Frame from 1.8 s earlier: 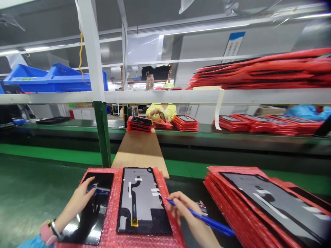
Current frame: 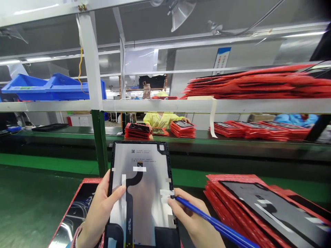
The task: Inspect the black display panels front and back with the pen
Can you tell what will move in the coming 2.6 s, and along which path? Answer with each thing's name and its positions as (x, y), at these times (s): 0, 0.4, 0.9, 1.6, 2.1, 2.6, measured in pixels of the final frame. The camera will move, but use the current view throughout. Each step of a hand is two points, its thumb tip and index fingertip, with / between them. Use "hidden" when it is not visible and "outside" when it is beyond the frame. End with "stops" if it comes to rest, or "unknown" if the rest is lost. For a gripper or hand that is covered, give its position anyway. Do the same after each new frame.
blue pen: (216, 223) (211, 221) (207, 216) (202, 211) (211, 224) (229, 229)
black display panel: (142, 198) (142, 197) (145, 197) (133, 183) (160, 197) (172, 195)
left hand: (125, 182)/(121, 164) (127, 183)/(122, 165) (131, 186)/(122, 165) (123, 180)/(123, 167) outside/(178, 247) (130, 178)/(127, 186)
right hand: (166, 199)/(174, 212) (166, 197)/(168, 198) (163, 193)/(179, 211) (178, 191)/(167, 181) (188, 208)/(165, 204) (209, 213)/(198, 202)

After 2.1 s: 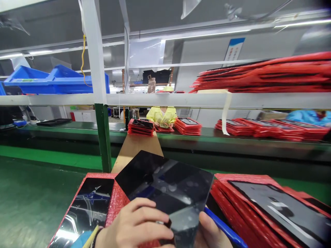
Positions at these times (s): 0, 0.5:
blue pen: (226, 228) (246, 234)
black display panel: (168, 196) (181, 194)
left hand: outside (135, 175)/(132, 183)
right hand: (200, 209)/(173, 203) (222, 216)/(209, 203)

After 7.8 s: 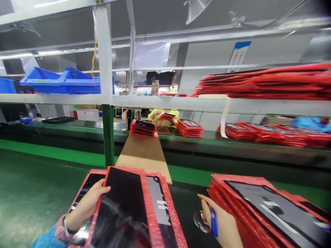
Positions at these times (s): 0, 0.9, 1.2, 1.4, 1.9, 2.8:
blue pen: (214, 222) (206, 229) (184, 217) (180, 217) (188, 212) (222, 217)
black display panel: (123, 210) (102, 210) (101, 198) stops
black display panel: (159, 207) (159, 207) (159, 207) (159, 207) (154, 209) (166, 187)
red bubble-wrap sleeve: (129, 210) (104, 212) (102, 201) stops
left hand: (113, 188)/(113, 184) (102, 184)/(101, 177) (123, 201)/(125, 194) (126, 198)/(126, 192) unknown
right hand: (200, 202)/(194, 198) (180, 204)/(176, 214) (157, 209)/(171, 224) (157, 214)/(170, 224) (162, 201)/(170, 215) (179, 194)/(178, 188)

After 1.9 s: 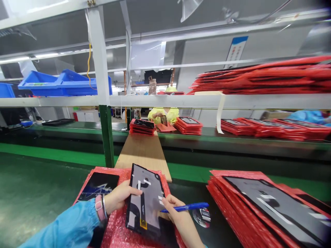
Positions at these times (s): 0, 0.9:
blue pen: (185, 207) (216, 210)
black display panel: (148, 203) (155, 181)
right hand: (160, 197)/(169, 210) (176, 189)/(175, 184)

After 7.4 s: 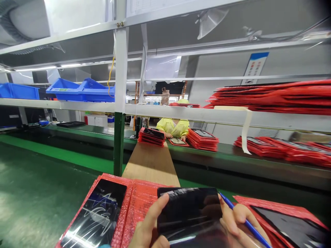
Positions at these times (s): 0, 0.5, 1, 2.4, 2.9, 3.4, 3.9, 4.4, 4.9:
blue pen: hidden (235, 206) hidden outside outside outside (201, 246) (199, 245) (229, 247)
black display panel: hidden (185, 218) (172, 210) (161, 226) (158, 226) (120, 216) (105, 212) (111, 205) (111, 205)
red bubble-wrap sleeve: (142, 203) (142, 203) (142, 203) (142, 203) (160, 229) (123, 220) (106, 218) (110, 210) (110, 210)

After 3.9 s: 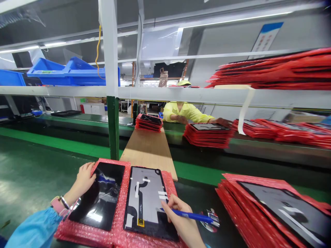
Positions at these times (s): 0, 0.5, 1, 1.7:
blue pen: (189, 216) (187, 215) (213, 216) (237, 221)
black display panel: (148, 202) (148, 202) (155, 198) (183, 184)
red bubble-wrap sleeve: (101, 200) (103, 193) stops
left hand: (98, 174)/(99, 166) (131, 185)/(131, 187) (144, 188)/(147, 177) (145, 174)/(135, 148)
right hand: (160, 201)/(171, 213) (161, 206)/(172, 216) (183, 192)/(173, 197) (201, 206)/(193, 183)

